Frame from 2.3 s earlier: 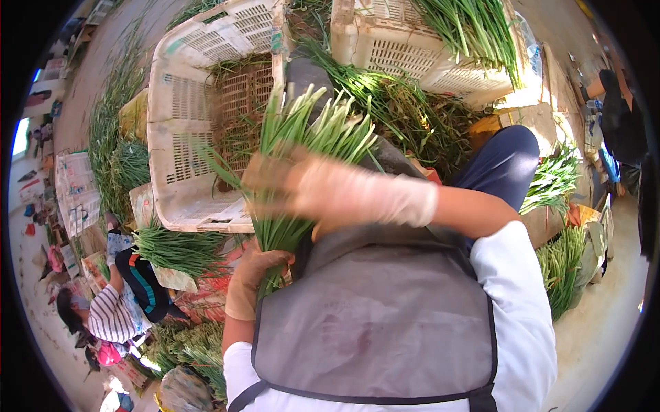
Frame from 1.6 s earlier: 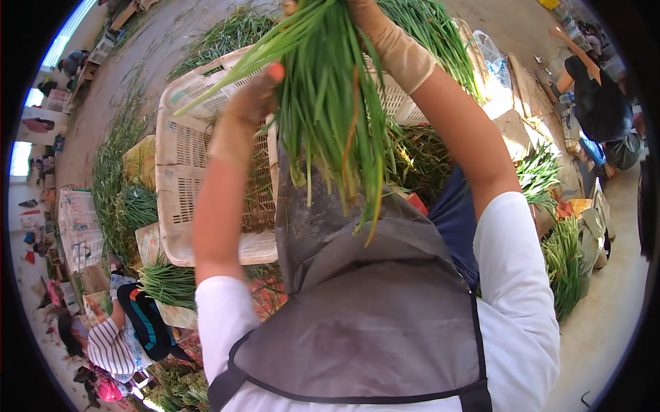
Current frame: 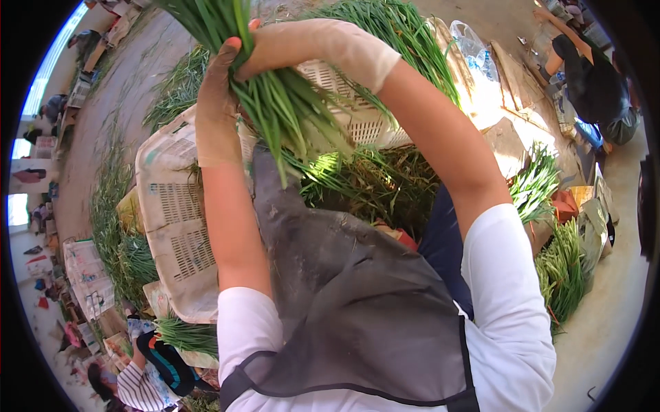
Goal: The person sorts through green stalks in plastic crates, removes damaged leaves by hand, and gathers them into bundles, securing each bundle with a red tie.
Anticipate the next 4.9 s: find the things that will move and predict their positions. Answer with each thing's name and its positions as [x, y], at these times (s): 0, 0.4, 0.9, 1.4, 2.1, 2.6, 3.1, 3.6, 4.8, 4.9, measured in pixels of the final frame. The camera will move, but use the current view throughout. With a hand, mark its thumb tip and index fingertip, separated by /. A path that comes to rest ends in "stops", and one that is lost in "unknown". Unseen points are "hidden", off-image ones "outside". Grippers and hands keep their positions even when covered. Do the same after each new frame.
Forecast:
large bundle of green stalks: [247, 67] [192, 153] [176, 231] [219, 216] [222, 91] [336, 85] [335, 56] stops
small bunch of green stalks: hidden hidden hidden hidden hidden hidden [337, 134] [214, 190] [236, 220] [237, 219]
left hand: [237, 40]/[258, 27] [124, 144]/[136, 143] [129, 243]/[130, 223] [166, 219]/[168, 189] [165, 49]/[194, 18] [322, 68]/[320, 52] [265, 143]/[276, 146] [173, 179]/[192, 163] [182, 186]/[197, 170] [179, 188]/[192, 172]
right hand: [240, 78]/[249, 71] [291, 170]/[269, 156] [475, 57]/[461, 69] [271, 204]/[279, 182] [236, 147]/[253, 54] [310, 140]/[318, 119] [343, 155]/[343, 161] [336, 177]/[343, 159] [353, 151]/[355, 125] [306, 206]/[303, 180]

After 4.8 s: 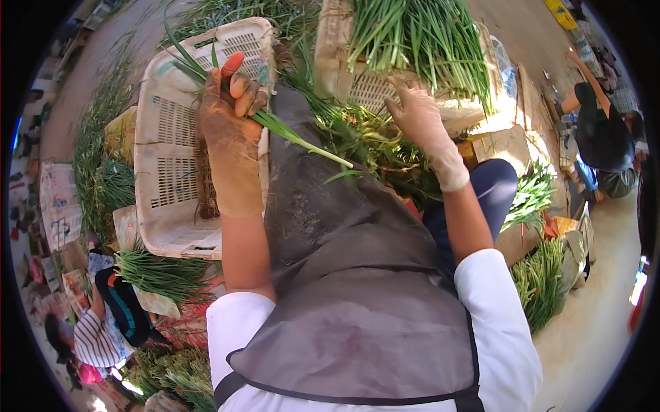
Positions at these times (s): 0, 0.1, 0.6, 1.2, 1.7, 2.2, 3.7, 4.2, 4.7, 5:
small bunch of green stalks: [266, 118] [267, 118] [270, 181] [276, 159] [206, 138] [326, 199] [309, 186] [306, 185] [300, 198] [311, 183]
left hand: [214, 72]/[240, 58] [209, 75]/[233, 59] [220, 152]/[217, 157] [283, 173]/[279, 168] [226, 141]/[234, 140] [325, 202]/[327, 185] [323, 177]/[319, 165] [320, 195]/[319, 181] [314, 207]/[321, 193] [313, 182]/[325, 184]
right hand: [387, 100]/[394, 79] [339, 129]/[337, 108] [471, 44]/[481, 42] [388, 96]/[377, 78] [293, 111]/[290, 86] [336, 154]/[333, 153] [332, 171]/[341, 172] [323, 164]/[323, 128] [371, 128]/[381, 111] [391, 105]/[374, 105]

